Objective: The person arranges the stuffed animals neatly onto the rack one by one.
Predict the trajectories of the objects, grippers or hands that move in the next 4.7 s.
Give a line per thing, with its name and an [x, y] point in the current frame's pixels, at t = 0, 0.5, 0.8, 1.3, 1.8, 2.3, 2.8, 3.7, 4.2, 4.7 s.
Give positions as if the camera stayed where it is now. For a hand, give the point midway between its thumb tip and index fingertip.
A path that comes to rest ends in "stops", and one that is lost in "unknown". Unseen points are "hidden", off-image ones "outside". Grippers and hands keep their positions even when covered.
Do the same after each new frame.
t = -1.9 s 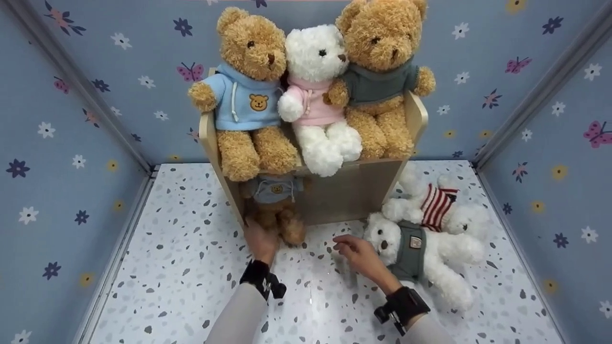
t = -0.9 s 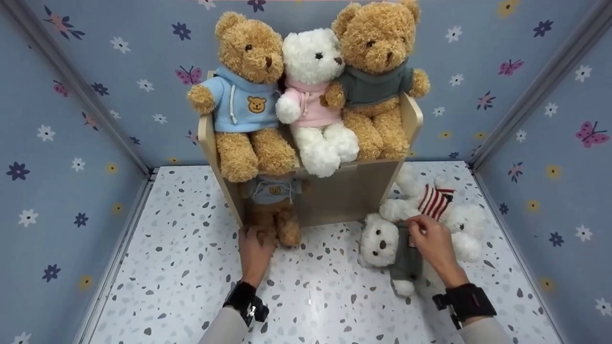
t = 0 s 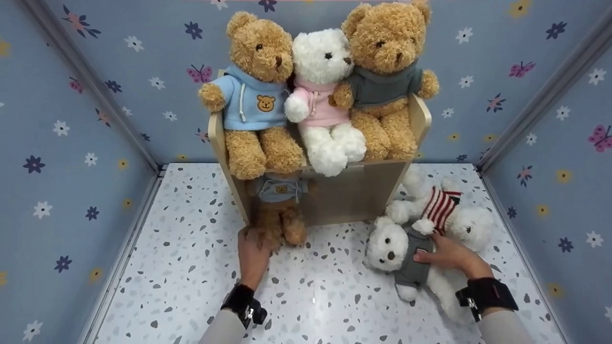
white teddy bear in green sweater: [416, 257] [408, 262] [393, 255] [372, 245] [360, 240] [350, 236] [344, 237] [344, 212] [330, 196] [327, 196]
left hand: [259, 231] [256, 232] [256, 232] [268, 232] [298, 229] [316, 231] [314, 236] [314, 205] [304, 198] unknown
right hand: [414, 238] [407, 243] [396, 235] [377, 230] [366, 228] [354, 227] [348, 229] [356, 221] [349, 224] [356, 227]

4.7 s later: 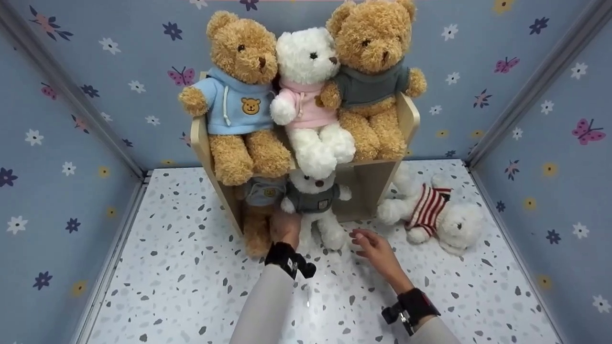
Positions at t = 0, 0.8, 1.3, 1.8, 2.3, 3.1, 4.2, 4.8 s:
white teddy bear in red striped sweater: [429, 210] [429, 210] [429, 210] [430, 210] [443, 216] [406, 233] [367, 241] [360, 244]
right hand: [348, 228] [417, 202] [456, 200] [453, 214] [462, 214] [422, 217] [377, 221] [364, 221]

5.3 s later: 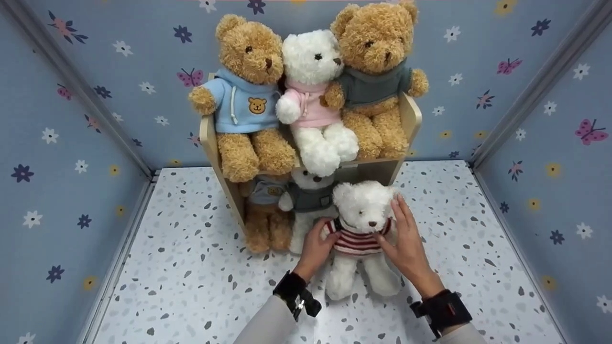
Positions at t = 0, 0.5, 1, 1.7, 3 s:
white teddy bear in red striped sweater: [360, 239] [361, 236] [360, 218] [356, 205] [350, 204]
left hand: [332, 221] [335, 220] [335, 210] [332, 209] [304, 224]
right hand: [377, 213] [372, 223] [376, 203] [366, 191] [336, 227]

